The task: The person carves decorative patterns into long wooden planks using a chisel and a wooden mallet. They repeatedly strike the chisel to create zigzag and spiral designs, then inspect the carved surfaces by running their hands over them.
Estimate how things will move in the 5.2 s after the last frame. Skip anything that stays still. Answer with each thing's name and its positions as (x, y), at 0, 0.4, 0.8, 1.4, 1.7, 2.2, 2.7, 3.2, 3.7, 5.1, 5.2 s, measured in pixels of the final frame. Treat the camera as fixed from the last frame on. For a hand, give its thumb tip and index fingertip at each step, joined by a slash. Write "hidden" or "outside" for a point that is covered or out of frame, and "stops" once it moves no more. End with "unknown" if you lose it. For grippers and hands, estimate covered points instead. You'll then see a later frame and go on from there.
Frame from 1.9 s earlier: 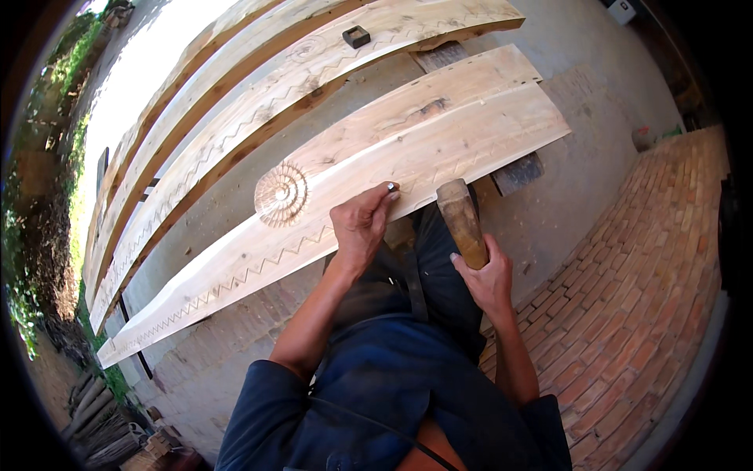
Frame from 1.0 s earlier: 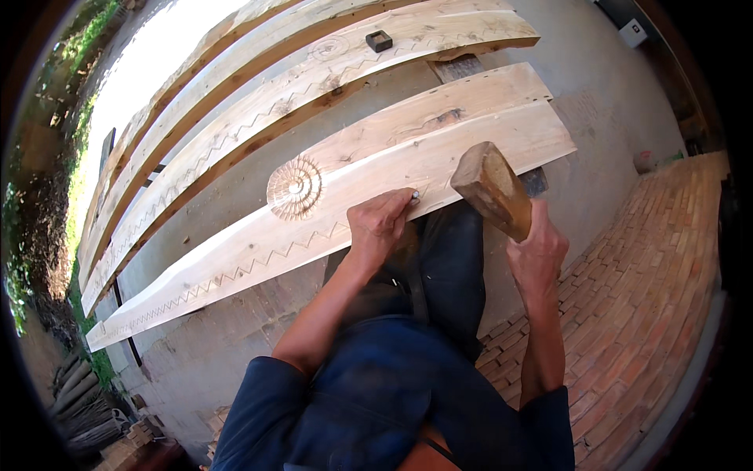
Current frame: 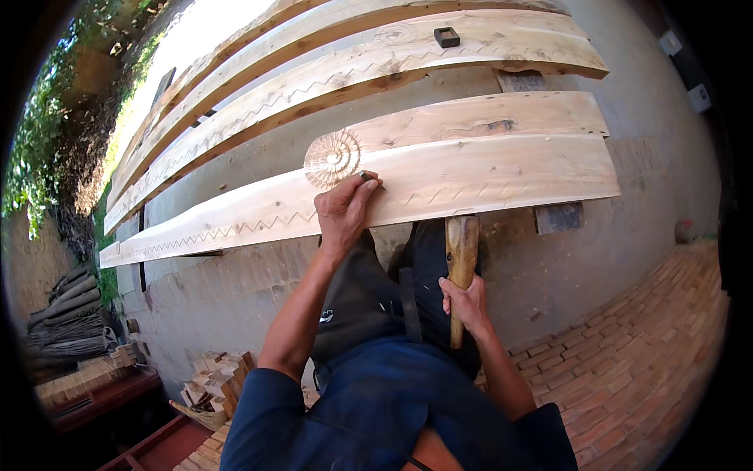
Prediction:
wooden mallet: (461, 265) (459, 264) (459, 263) (522, 259) (618, 296) (520, 235) (467, 246) (469, 249) (470, 239) stops
small metal chisel: (369, 179) (409, 181) (414, 186) (424, 191) (426, 191) (361, 172) (385, 191) (389, 193) (395, 195) (359, 193) (361, 194)
left hand: (373, 183)/(374, 176) (409, 187)/(412, 181) (415, 193)/(415, 186) (421, 197)/(420, 189) (418, 198)/(422, 188) (364, 176)/(370, 173) (382, 197)/(386, 192) (386, 198)/(389, 191) (393, 200)/(392, 191) (359, 199)/(363, 195) (359, 199)/(363, 196)
right hand: (441, 279)/(447, 284) (438, 275)/(443, 282) (439, 275)/(444, 284) (486, 268)/(496, 270) (535, 231)/(559, 226) (479, 253)/(493, 251) (442, 264)/(454, 262) (441, 265)/(452, 265) (455, 253)/(471, 250) (446, 259)/(457, 261) (446, 259)/(456, 262)

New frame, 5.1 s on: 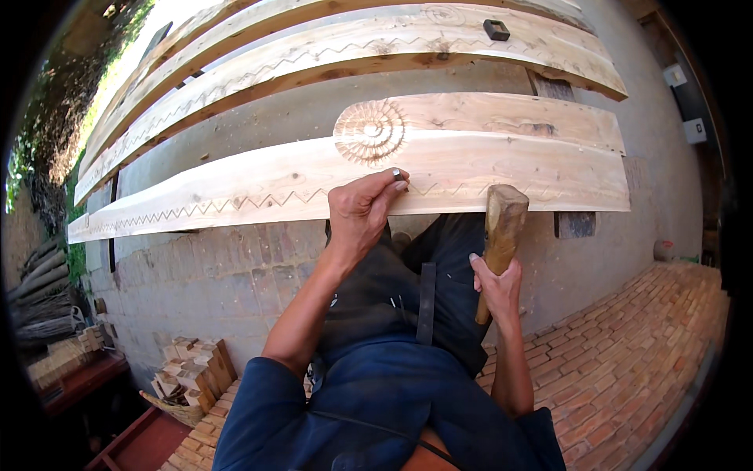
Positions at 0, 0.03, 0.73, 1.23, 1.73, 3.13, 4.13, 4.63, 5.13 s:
wooden mallet: (501, 241) (501, 242) (497, 231) (480, 195) (492, 219) (610, 225) (469, 210) (459, 207) (451, 186)
small metal chisel: (398, 175) (400, 177) (410, 182) (413, 191) (340, 173) (386, 183) (343, 183) (347, 184) (351, 184)
left hand: (397, 182)/(401, 179) (397, 183)/(402, 179) (406, 188)/(408, 179) (402, 194)/(409, 183) (338, 173)/(347, 168) (377, 192)/(382, 181) (342, 189)/(345, 184) (345, 191)/(348, 186) (349, 192)/(349, 184)
right hand: (473, 256)/(482, 259) (472, 256)/(482, 260) (483, 249)/(500, 248) (506, 213)/(519, 196) (473, 245)/(490, 236) (499, 204)/(523, 180) (452, 240)/(470, 226) (446, 237)/(464, 221) (441, 219)/(462, 201)

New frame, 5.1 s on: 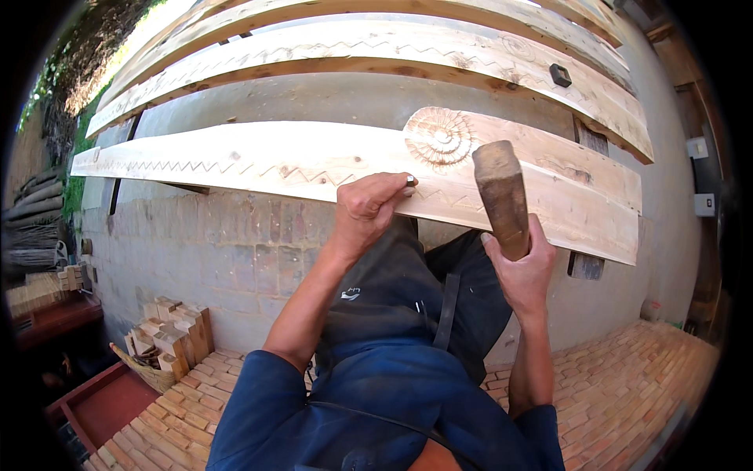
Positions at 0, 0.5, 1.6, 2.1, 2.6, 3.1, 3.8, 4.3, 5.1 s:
wooden mallet: (505, 207) (485, 200) (486, 217) (484, 215) (439, 177) (507, 201) (489, 194) (472, 176) (469, 183)
small metal chisel: (411, 181) (417, 192) (374, 174) (379, 174) (389, 176) (309, 161) (344, 171) (352, 172) (305, 159)
left hand: (406, 188)/(410, 181) (405, 189)/(413, 181) (374, 183)/(378, 177) (376, 183)/(380, 177) (380, 183)/(384, 174) (310, 161)/(317, 154) (345, 178)/(349, 175) (350, 180)/(352, 170) (316, 165)/(320, 159)
right hand: (489, 235)/(512, 222) (513, 224)/(523, 206) (478, 242)/(499, 233) (479, 242)/(499, 231) (481, 210)/(484, 191) (482, 224)/(498, 217) (479, 224)/(494, 211) (474, 210)/(494, 191) (460, 215)/(477, 201)

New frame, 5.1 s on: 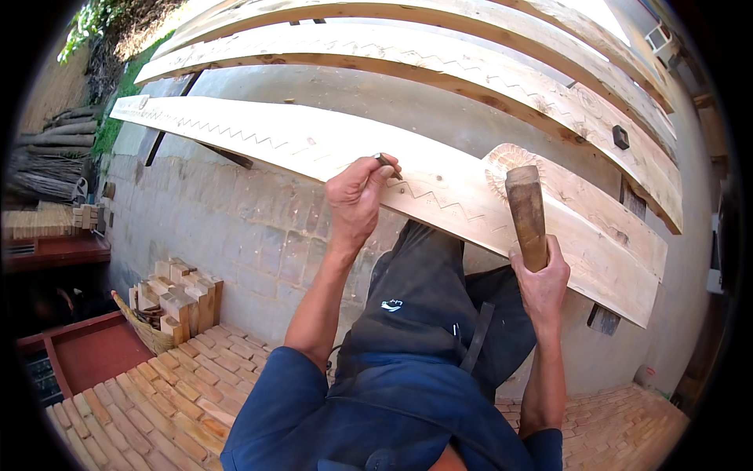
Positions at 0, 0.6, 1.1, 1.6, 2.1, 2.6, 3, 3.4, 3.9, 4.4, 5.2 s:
wooden mallet: (528, 224) (516, 223) (516, 222) (567, 155) (594, 135) (505, 206) (509, 204) (502, 205) (501, 205) (488, 193) (452, 129)
small metal chisel: (387, 165) (388, 171) (392, 175) (401, 179) (407, 181) (414, 188) (352, 164) (363, 166) (367, 167) (373, 167) (379, 167)
left hand: (397, 173)/(402, 168) (388, 176)/(394, 175) (392, 180)/(398, 178) (398, 186)/(400, 179) (401, 187)/(404, 180) (396, 183)/(402, 178) (354, 167)/(360, 162) (363, 171)/(368, 166) (369, 172)/(373, 167) (372, 174)/(374, 168) (377, 176)/(378, 169)
right hand: (514, 252)/(532, 243) (509, 253)/(528, 242) (510, 252)/(528, 241) (527, 206)/(549, 190) (512, 185)/(531, 175) (497, 236)/(514, 226) (496, 236)/(510, 227) (493, 239)/(508, 227) (493, 238)/(508, 225) (489, 224)/(508, 206) (478, 167)/(489, 146)

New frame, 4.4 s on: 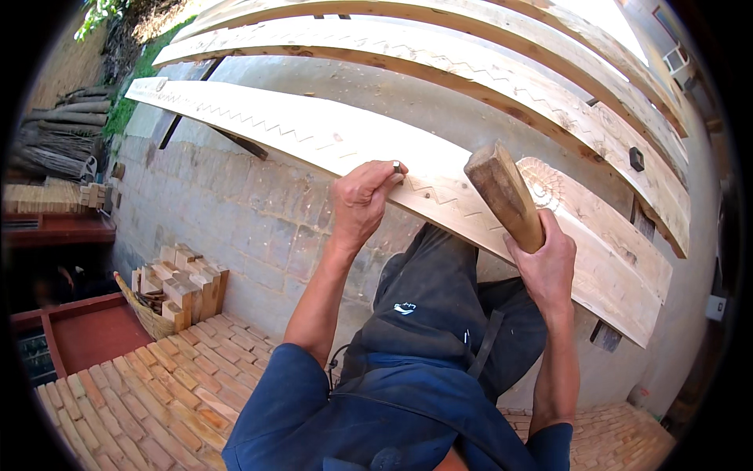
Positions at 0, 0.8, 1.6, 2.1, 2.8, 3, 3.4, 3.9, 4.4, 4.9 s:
wooden mallet: (509, 204) (483, 138) (566, 239) (543, 220) (557, 220) (541, 210) (539, 217) (540, 213) (596, 248) (596, 248)
small metal chisel: (398, 168) (404, 169) (350, 153) (332, 152) (339, 193) (319, 185) (288, 150) (278, 145) (344, 164) (322, 178)
left hand: (397, 175)/(399, 169) (401, 178)/(403, 171) (346, 152)/(353, 146) (323, 151)/(334, 145) (323, 192)/(334, 188) (308, 180)/(316, 174) (271, 149)/(280, 142) (272, 141)/(279, 134) (335, 159)/(344, 158) (315, 174)/(324, 171)
right hand: (508, 235)/(528, 218) (505, 178)/(518, 159) (540, 264)/(552, 264) (537, 252)/(548, 245) (547, 249)/(559, 245) (538, 246)/(554, 238) (532, 252)/(550, 244) (536, 251)/(554, 246) (581, 267)/(587, 262) (581, 265)/(587, 262)

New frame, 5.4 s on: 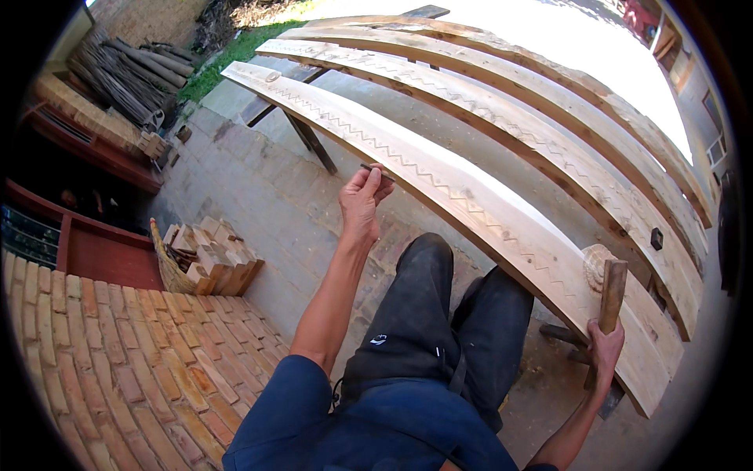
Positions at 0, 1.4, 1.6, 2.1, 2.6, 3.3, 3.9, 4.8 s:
wooden mallet: (609, 309) (615, 318) (615, 315) (486, 186) (447, 164) (504, 112) (555, 224) (539, 222)
small metal chisel: (375, 172) (405, 158) (408, 160) (410, 161) (413, 161) (419, 160) (369, 147) (421, 171)
left hand: (376, 169)/(381, 167) (407, 163)/(406, 161) (407, 164)/(408, 160) (408, 165)/(408, 162) (411, 168)/(412, 161) (413, 164)/(415, 161) (380, 147)/(379, 143) (423, 172)/(421, 170)
right hand: (594, 322)/(599, 322) (596, 332)/(602, 330) (595, 331)/(602, 329) (495, 216)/(507, 191) (472, 194)/(479, 171) (476, 152)/(493, 139) (523, 238)/(530, 242) (511, 240)/(520, 241)

